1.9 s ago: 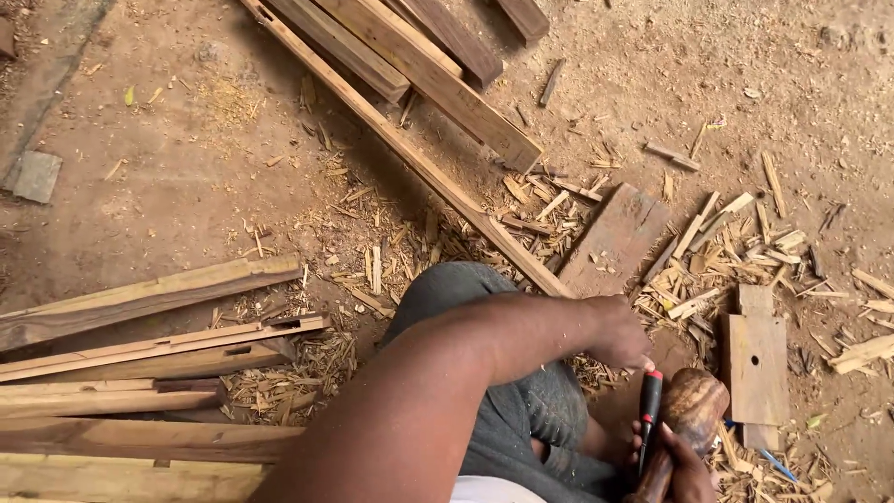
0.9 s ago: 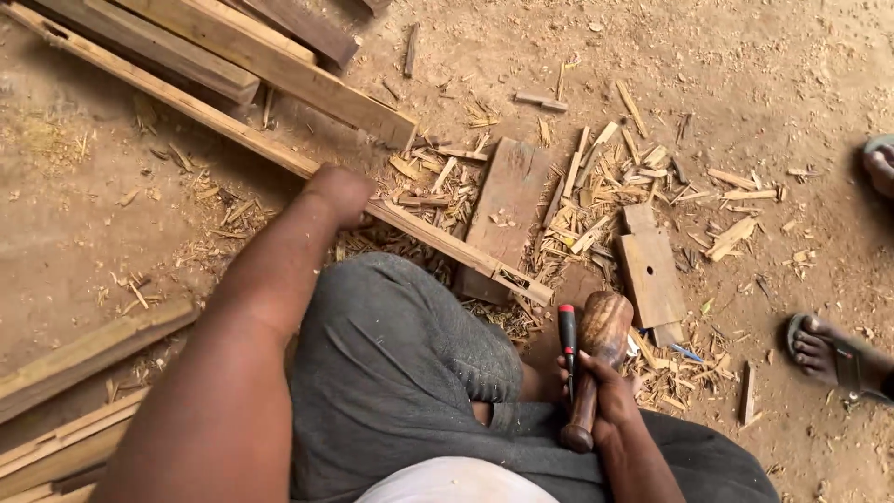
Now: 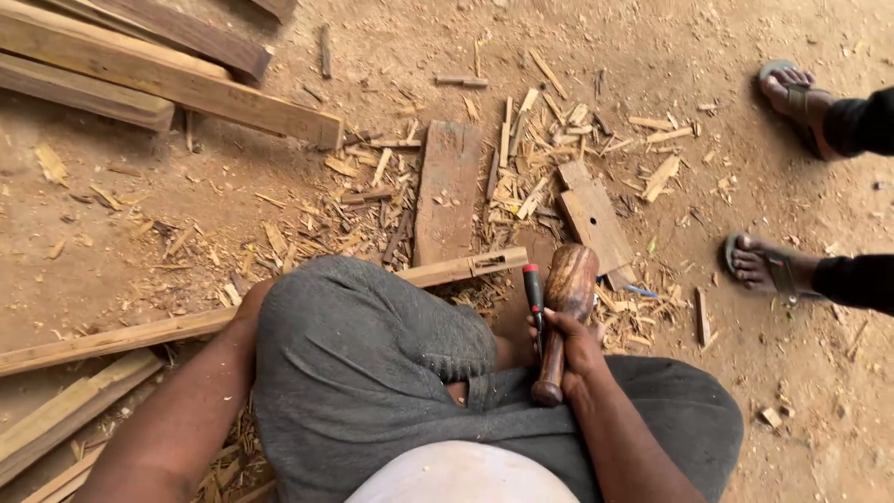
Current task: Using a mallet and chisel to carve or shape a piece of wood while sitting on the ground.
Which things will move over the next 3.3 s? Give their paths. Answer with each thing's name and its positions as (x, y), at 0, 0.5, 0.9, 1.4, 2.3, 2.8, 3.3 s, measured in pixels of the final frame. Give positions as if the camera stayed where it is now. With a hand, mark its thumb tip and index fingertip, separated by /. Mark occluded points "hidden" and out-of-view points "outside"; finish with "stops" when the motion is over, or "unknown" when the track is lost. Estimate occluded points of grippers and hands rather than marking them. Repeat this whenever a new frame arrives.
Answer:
wooden mallet: (564, 316) (577, 303) (583, 331) (608, 315) (735, 308) (616, 325) (611, 344)
chisel with black and red handle: (536, 307) (548, 293) (527, 236) (538, 256) (542, 256) (540, 265) (538, 248)
long narrow wooden rail with mortise slots: (175, 328) (194, 336) stops
left hand: (322, 252)/(313, 237) (481, 261)/(461, 225) (557, 268)/(543, 251) (563, 281)/(558, 245) (561, 284)/(560, 249) (555, 293)/(555, 266) (555, 274)/(552, 251)
right hand: (550, 312)/(538, 314) (562, 318)/(544, 311) (571, 336)/(555, 327) (577, 337)/(585, 325) (671, 345)/(694, 319) (598, 357)/(639, 316) (589, 372)/(607, 345)

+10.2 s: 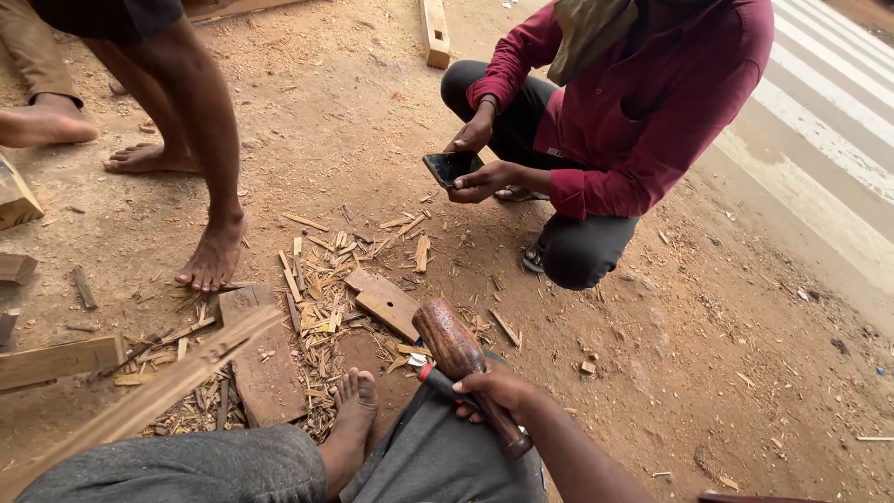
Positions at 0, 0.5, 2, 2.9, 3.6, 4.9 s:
wooden mallet: (465, 366) (485, 354) (474, 386) (424, 345) (452, 317) (455, 329)
chisel with black and red handle: (450, 388) (467, 373) (367, 370) (356, 348) (361, 350) (359, 359)
long narrow wooden rail with mortise slots: (126, 412) hidden outside stops
right hand: (458, 386)/(461, 365) (471, 373)/(471, 366) (454, 439)/(456, 399) (418, 377)/(437, 345) (423, 365)/(449, 335) (422, 366)/(448, 342)

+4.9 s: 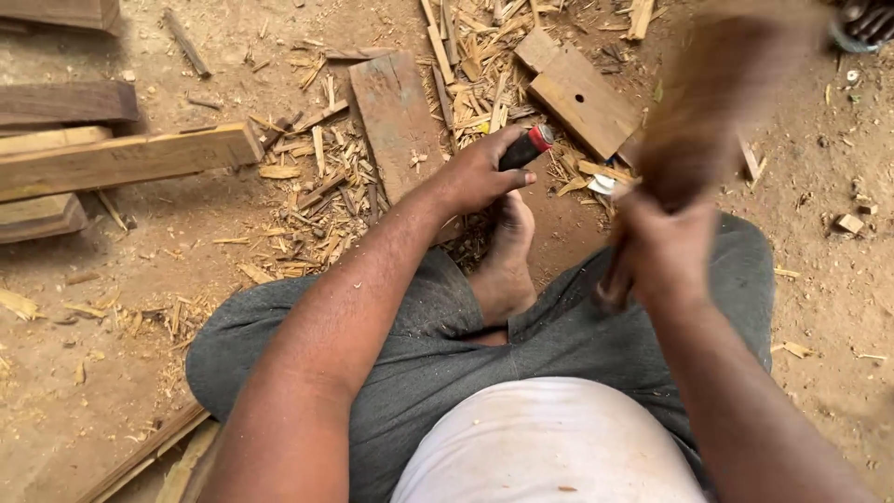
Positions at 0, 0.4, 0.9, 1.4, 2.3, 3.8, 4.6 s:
wooden mallet: (691, 147) (735, 147) (784, 141) (603, 199) (734, 156) (644, 196) (702, 151)
chisel with black and red handle: (517, 154) (514, 142) (515, 148) (505, 161) (504, 155) (493, 170) (495, 162)
left hand: (535, 180)/(531, 124) (535, 168)/(532, 126) (537, 173)/(535, 118) (522, 183)/(526, 138) (526, 183)/(531, 138) (516, 193)/(520, 153) (512, 189)/(516, 146)
right hand: (616, 198)/(663, 160) (669, 200)/(698, 168) (731, 179)/(755, 138) (576, 249)/(614, 201) (656, 202)/(695, 164) (611, 244)/(632, 206) (619, 239)/(637, 215)

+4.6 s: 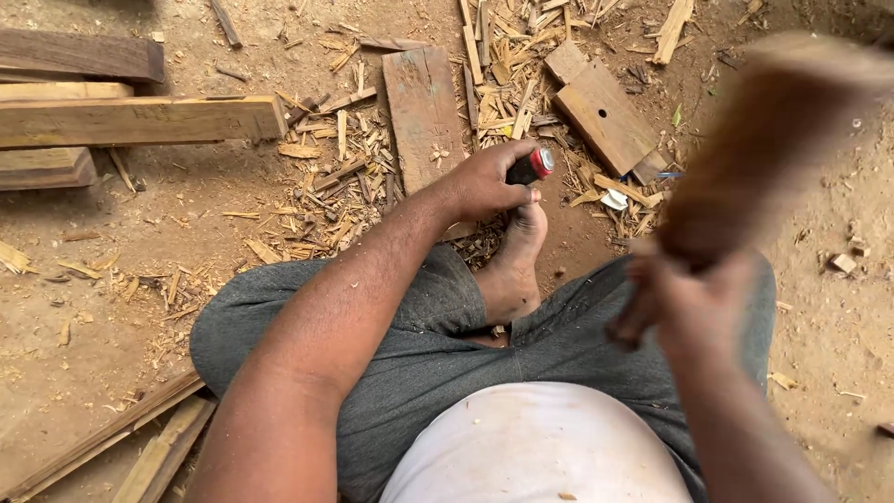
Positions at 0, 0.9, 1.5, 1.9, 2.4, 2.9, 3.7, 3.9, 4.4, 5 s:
wooden mallet: (733, 189) (623, 268) (706, 277) (643, 214) (687, 309) (674, 269) (619, 283) (672, 218) (647, 220) (699, 172)
chisel with black and red handle: (522, 170) (511, 162) (466, 193) (469, 199) (432, 150) (442, 174) (544, 197) (538, 190) (527, 189) (521, 184)
left hand: (536, 199)/(545, 159) (535, 185)/(532, 153) (502, 214)/(475, 202) (496, 226)/(491, 213) (455, 156)/(437, 126) (467, 188)/(442, 173) (598, 200)/(594, 158) (587, 190)/(582, 146) (577, 173)/(570, 144) (564, 177)/(557, 140)
right hand: (641, 261)/(659, 241) (610, 304)/(628, 276) (678, 301)/(710, 270) (569, 289)/(607, 236) (669, 344)/(708, 289) (667, 308)/(692, 266) (610, 266)/(605, 267) (635, 257)/(683, 193) (633, 261)/(687, 157) (645, 237)/(702, 160)

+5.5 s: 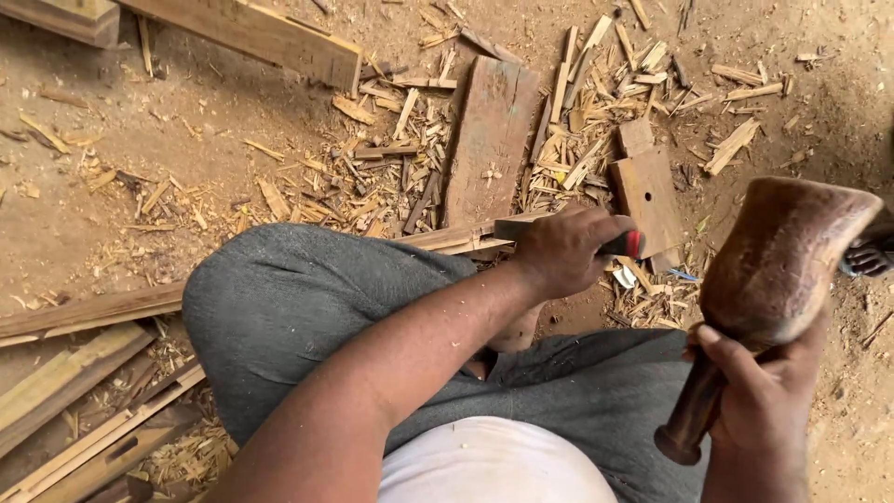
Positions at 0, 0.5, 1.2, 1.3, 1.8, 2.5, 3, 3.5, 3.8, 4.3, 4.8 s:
wooden mallet: (761, 300) (677, 299) (771, 295) (774, 293) (741, 294) (672, 297) (682, 292) (724, 286) (683, 285) (715, 300) (659, 360)
chisel with black and red handle: (573, 236) (564, 231) (579, 238) (580, 237) (564, 229) (556, 227) (555, 225) (553, 223) (550, 222) (552, 225) (478, 173)
left hand: (613, 252)/(632, 220) (618, 242)/(621, 212) (630, 245)/(637, 223) (625, 250)/(636, 220) (616, 240)/(622, 205) (613, 233)/(615, 195) (607, 233)/(608, 195) (603, 235)/(607, 196) (599, 234)/(600, 195) (599, 230)/(605, 197) (515, 182)/(498, 158)
right hand: (711, 332)/(801, 272) (649, 336)/(741, 266) (706, 325)/(811, 271) (724, 330)/(844, 275) (690, 332)/(820, 292) (673, 328)/(775, 260) (653, 330)/(727, 248) (671, 324)/(753, 252) (647, 325)/(709, 251) (670, 327)/(758, 261) (635, 385)/(678, 323)

